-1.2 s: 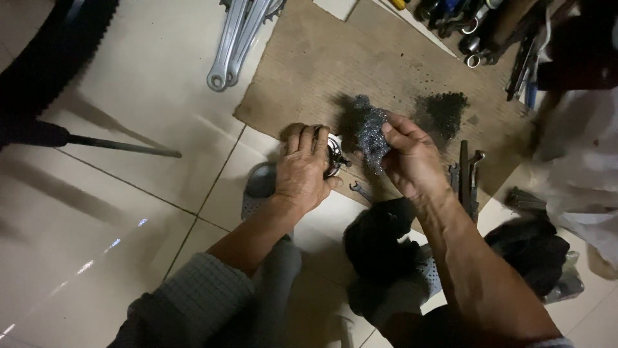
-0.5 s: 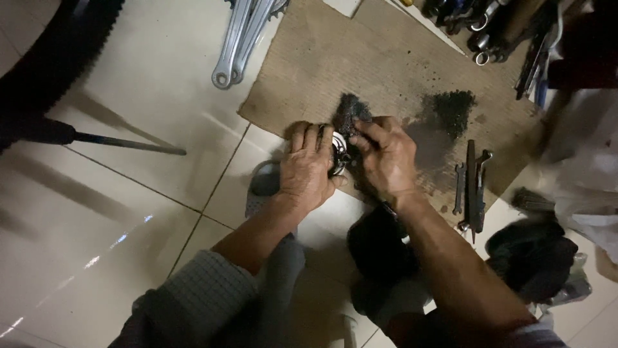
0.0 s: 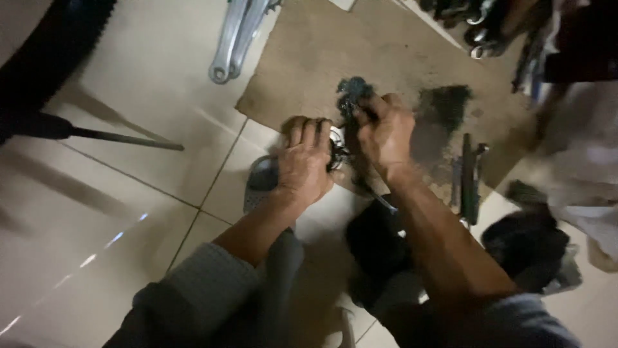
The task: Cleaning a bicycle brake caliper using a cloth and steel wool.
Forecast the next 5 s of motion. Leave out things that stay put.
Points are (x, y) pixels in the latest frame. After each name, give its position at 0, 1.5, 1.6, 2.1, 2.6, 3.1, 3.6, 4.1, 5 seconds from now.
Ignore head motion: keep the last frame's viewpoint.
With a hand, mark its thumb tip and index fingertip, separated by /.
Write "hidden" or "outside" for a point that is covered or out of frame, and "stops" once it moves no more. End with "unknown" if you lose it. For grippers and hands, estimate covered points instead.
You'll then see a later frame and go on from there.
grey steel wool pad: (355, 101) (367, 101) (355, 116) (358, 109) (361, 112) (358, 119) (374, 99) (365, 100) (448, 134)
silver bicycle brake caliper: (336, 148) (339, 148) (338, 148) (339, 148) (339, 147) (336, 151) (338, 147) (340, 148) (363, 141)
left hand: (339, 176)/(327, 121) (340, 176)/(331, 121) (341, 176)/(328, 122) (342, 179)/(329, 124) (341, 177)/(329, 123) (339, 177)/(329, 122) (340, 177)/(330, 123) (340, 177)/(331, 124) (364, 168)/(359, 107)
right hand: (357, 110)/(361, 104) (374, 125)/(376, 107) (354, 129)/(362, 125) (367, 130)/(370, 116) (365, 120)/(372, 118) (357, 130)/(364, 129) (378, 115)/(382, 106) (372, 114)/(377, 102) (440, 146)/(455, 122)

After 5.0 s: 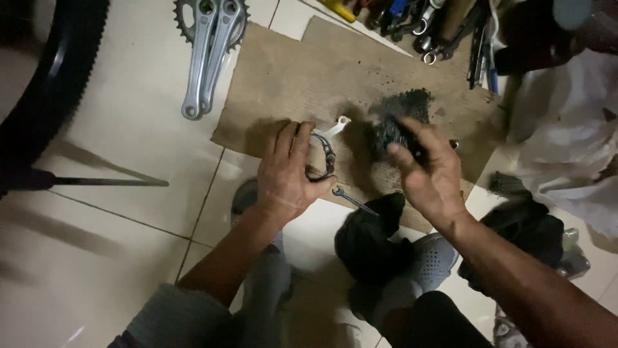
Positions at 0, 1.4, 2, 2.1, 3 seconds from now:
grey steel wool pad: (396, 135) (364, 105) (364, 137) (361, 137) (380, 115)
silver bicycle brake caliper: (324, 153) (334, 173) (335, 174) (338, 174) (337, 168)
left hand: (332, 179)/(313, 123) (326, 198)/(330, 141) stops
right hand: (391, 148)/(400, 124) (365, 120)/(372, 87) (362, 167)/(360, 112) (356, 162)/(355, 116) (380, 124)/(391, 80)

